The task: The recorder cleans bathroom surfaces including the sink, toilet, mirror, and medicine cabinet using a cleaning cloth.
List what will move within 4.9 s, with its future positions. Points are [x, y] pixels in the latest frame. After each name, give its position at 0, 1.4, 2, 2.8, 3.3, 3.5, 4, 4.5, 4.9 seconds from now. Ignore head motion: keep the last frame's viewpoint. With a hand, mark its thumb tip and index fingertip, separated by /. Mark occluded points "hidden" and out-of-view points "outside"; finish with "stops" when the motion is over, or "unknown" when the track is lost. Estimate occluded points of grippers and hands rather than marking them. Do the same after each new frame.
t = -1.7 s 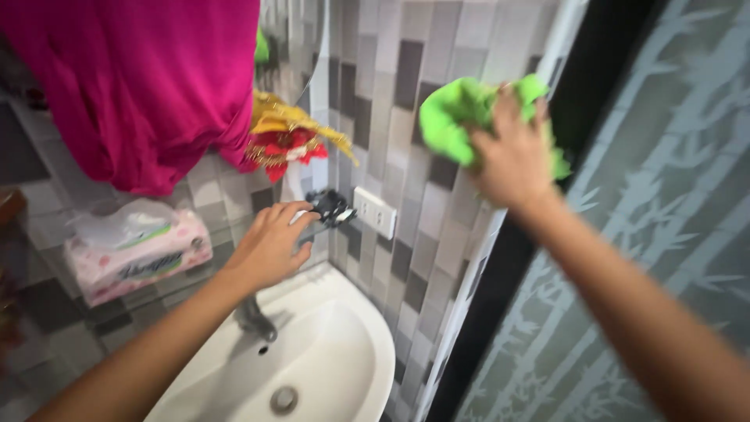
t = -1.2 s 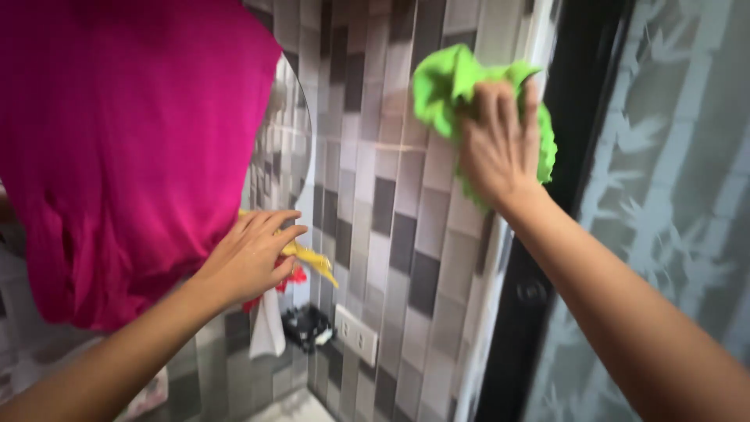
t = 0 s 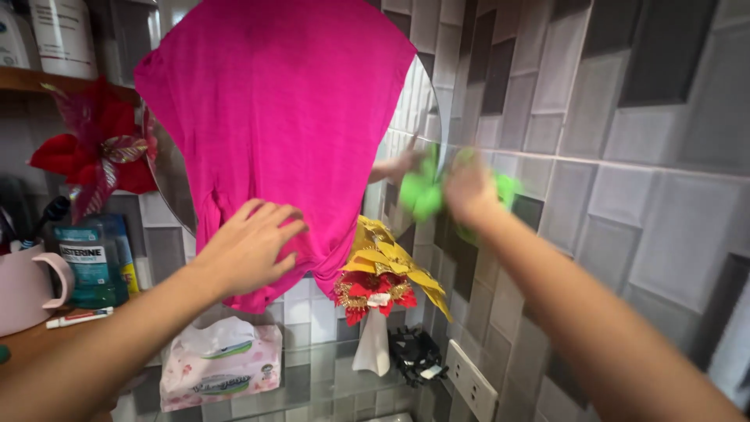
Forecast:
green cleaning cloth: [451, 193] outside outside outside outside outside [163, 356] [166, 337] outside
left hand: [296, 259]/[304, 225] outside outside outside outside outside outside/[17, 337] [29, 340]/[20, 330] outside
right hand: [460, 197]/[457, 179] outside outside outside outside outside [130, 341]/[123, 321] [131, 332]/[107, 313] outside

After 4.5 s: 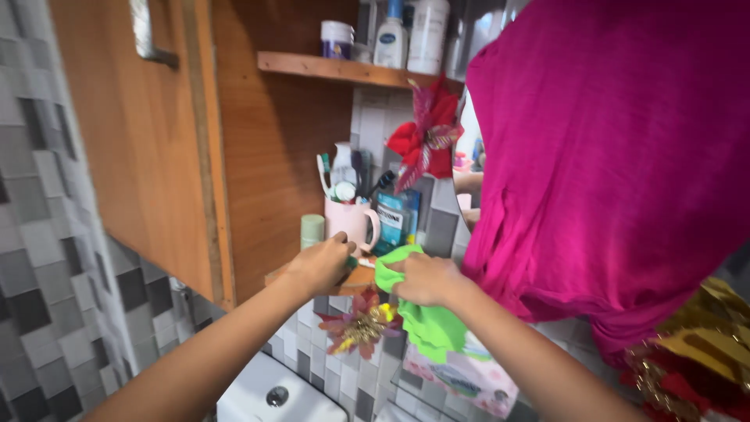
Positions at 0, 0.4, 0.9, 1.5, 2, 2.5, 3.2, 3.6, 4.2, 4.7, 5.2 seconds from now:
green cleaning cloth: [420, 305] [346, 160] [347, 113] outside outside [178, 31] [122, 196] [200, 206] [284, 124] [324, 193] [542, 151]
left hand: [347, 264]/[345, 256] [256, 157]/[241, 151] [150, 76]/[134, 72] outside outside [74, 10]/outside outside [123, 143]/[161, 104] [127, 111]/[161, 72] [247, 123]/[257, 103] [419, 115]/[441, 90]
right hand: [400, 289]/[389, 265] [325, 146]/[311, 101] [328, 75]/[345, 55] outside outside [166, 37]/outside [76, 209]/[75, 198] [126, 200]/[144, 183] [275, 137]/[247, 99] [286, 146]/[295, 123] [494, 147]/[486, 112]

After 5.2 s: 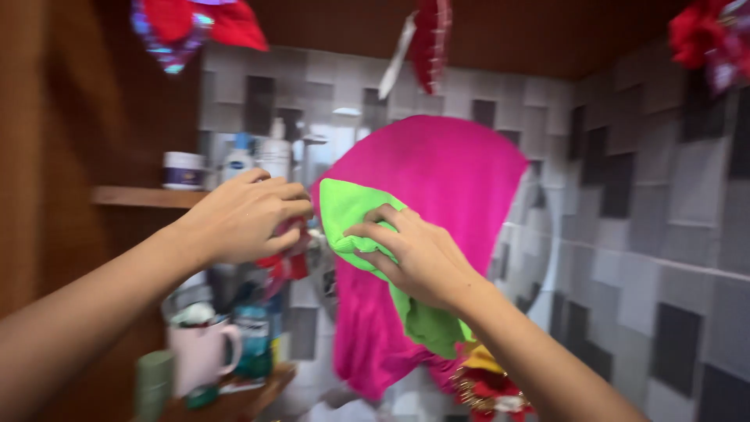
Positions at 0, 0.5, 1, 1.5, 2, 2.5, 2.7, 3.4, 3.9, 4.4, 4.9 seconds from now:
green cleaning cloth: [393, 258] [557, 145] [425, 104] [195, 76] [423, 89] [572, 163] [607, 116] [737, 383] outside hidden hidden
left hand: [296, 235]/[308, 214] [372, 177]/[374, 155] [257, 120]/[253, 90] [120, 93]/[113, 77] [274, 128]/[272, 114] [406, 159]/[401, 144] [418, 174]/[415, 157] [498, 283]/[501, 266] outside unknown
right hand: [363, 258]/[353, 235] [535, 164]/[558, 118] [402, 86]/[415, 70] [193, 24]/[183, 32] [435, 68]/[451, 51] [558, 175]/[546, 172] [581, 145]/[565, 137] outside unknown

